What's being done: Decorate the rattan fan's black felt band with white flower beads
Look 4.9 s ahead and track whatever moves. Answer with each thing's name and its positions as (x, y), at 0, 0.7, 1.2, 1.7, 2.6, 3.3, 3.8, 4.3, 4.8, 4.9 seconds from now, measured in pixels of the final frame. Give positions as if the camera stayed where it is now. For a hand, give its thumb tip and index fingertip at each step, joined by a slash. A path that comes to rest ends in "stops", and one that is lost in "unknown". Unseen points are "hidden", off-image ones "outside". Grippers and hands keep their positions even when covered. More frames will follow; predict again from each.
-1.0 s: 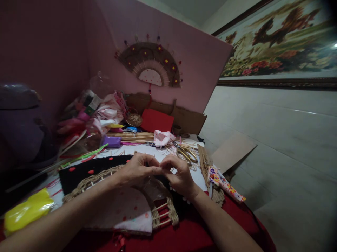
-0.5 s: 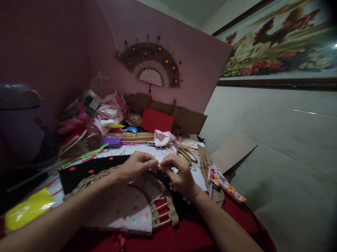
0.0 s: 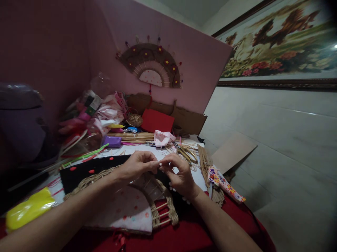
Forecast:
small white clay petal: (160, 165) (159, 163) (159, 165) (157, 167) (155, 171) stops
left hand: (163, 163)/(157, 167) (160, 163)/(159, 162) (161, 159)/(155, 169) (151, 162)/(149, 165) (144, 167)/(147, 170) (143, 166)/(146, 169) (142, 167)/(145, 169) (142, 172)/(149, 170) (144, 178)/(148, 176) (144, 179)/(147, 177)
right hand: (163, 167)/(161, 166) (164, 165)/(161, 164) (161, 168)/(159, 166) (161, 166)/(161, 168) (156, 172)/(157, 173) (164, 173)/(155, 173) (163, 175)/(154, 174) (165, 171)/(157, 170) stops

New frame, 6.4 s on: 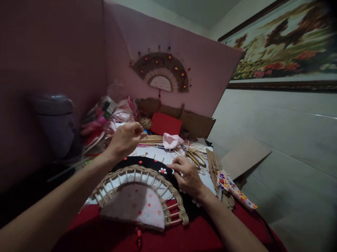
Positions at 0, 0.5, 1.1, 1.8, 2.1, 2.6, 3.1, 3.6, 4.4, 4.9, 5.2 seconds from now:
white clay in clear plastic bag: (122, 125) (122, 125) (122, 125) (118, 123) (128, 116) (162, 152) (163, 156) (168, 159) (170, 160) (164, 161) (161, 161)
left hand: (146, 134)/(142, 137) (96, 125)/(100, 127) (103, 146)/(106, 150) (121, 127)/(120, 125) (133, 119)/(131, 120) (166, 160)/(167, 157) (167, 167)/(172, 162) (169, 167)/(174, 162) (172, 169)/(177, 163) (169, 169)/(171, 162) (165, 167)/(169, 161)
right hand: (176, 171)/(166, 168) (178, 168)/(169, 165) (180, 165)/(171, 163) (180, 165)/(171, 163) (190, 157)/(186, 149) (179, 168)/(176, 154) (178, 168)/(174, 160) (183, 167)/(176, 163) (183, 166)/(174, 161) (175, 160)/(173, 161) (169, 160)/(171, 161)

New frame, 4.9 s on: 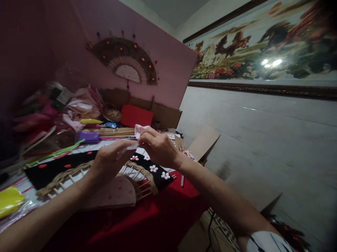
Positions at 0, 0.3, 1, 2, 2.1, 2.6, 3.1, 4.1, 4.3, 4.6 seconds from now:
white clay in clear plastic bag: (132, 146) (127, 146) (126, 145) (124, 146) (124, 145) (124, 145) (118, 140) (119, 143) stops
left hand: (136, 152)/(138, 146) (133, 151)/(136, 145) (130, 151)/(134, 144) (129, 151)/(135, 145) (129, 151)/(134, 145) (129, 151)/(134, 145) (125, 146)/(127, 142) (126, 150)/(130, 144) stops
right hand: (141, 142)/(140, 144) (136, 143)/(137, 144) (136, 145)/(135, 143) (137, 146)/(131, 142) (138, 145)/(131, 140) (134, 147)/(130, 142) (129, 138)/(128, 138) (130, 144)/(130, 144) (130, 145)/(131, 144) (131, 142)/(131, 145)

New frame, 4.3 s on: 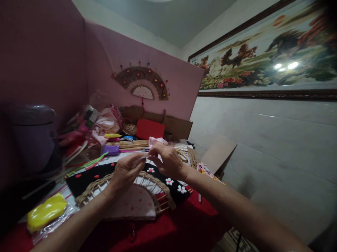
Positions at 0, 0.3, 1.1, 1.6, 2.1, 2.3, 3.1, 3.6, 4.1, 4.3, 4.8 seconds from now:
white clay in clear plastic bag: (143, 156) (144, 156) (144, 158) (139, 159) (143, 159) (143, 161) (144, 177) (148, 160) (159, 149) (159, 147) (152, 148)
left hand: (146, 161)/(149, 155) (147, 161)/(150, 156) (149, 162)/(150, 157) (148, 159)/(147, 156) (149, 159)/(148, 157) (150, 162)/(151, 163) (152, 167)/(149, 173) (150, 159)/(143, 160) (156, 156)/(152, 164) (155, 154)/(152, 162) (153, 153)/(151, 162)
right hand: (150, 157)/(151, 157) (151, 155)/(151, 157) (153, 156)/(152, 158) (154, 162)/(145, 153) (155, 158)/(149, 153) (152, 158)/(152, 164) (153, 169)/(155, 173) (156, 164)/(156, 168) (160, 157)/(159, 161) (161, 155)/(159, 158) (155, 155)/(153, 158)

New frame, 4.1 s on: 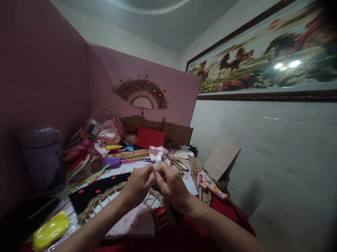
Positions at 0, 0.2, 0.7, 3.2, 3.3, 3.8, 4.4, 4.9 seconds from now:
white clay in clear plastic bag: (157, 164) (157, 161) (150, 162) (169, 160) (165, 159) (154, 165) (149, 169) (150, 169)
yellow clay in clear plastic bag: (51, 231) (51, 231) (51, 231) (120, 143) (119, 144) (113, 146) stops
left hand: (154, 172)/(151, 180) (154, 169)/(151, 177) (152, 168)/(150, 177) (120, 144)/(122, 142) (129, 145)/(131, 145) (158, 167)/(157, 177) (151, 177)/(152, 183) (147, 176)/(148, 185)
right hand: (158, 173)/(157, 177) (159, 170)/(157, 173) (153, 170)/(152, 173) (176, 164)/(175, 168) (173, 162)/(171, 166) (160, 171)/(158, 175) (154, 179)/(152, 181) (158, 174)/(154, 175)

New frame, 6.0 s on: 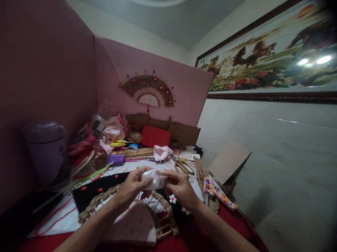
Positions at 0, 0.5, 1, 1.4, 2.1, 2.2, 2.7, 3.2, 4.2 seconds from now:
right hand: (161, 183)/(156, 173) (159, 186)/(155, 178) (165, 178)/(158, 178) (164, 181)/(155, 177) (161, 184)/(156, 178) (161, 185)/(156, 180) (162, 190)/(155, 183) (159, 192)/(155, 179) (159, 194)/(153, 186)

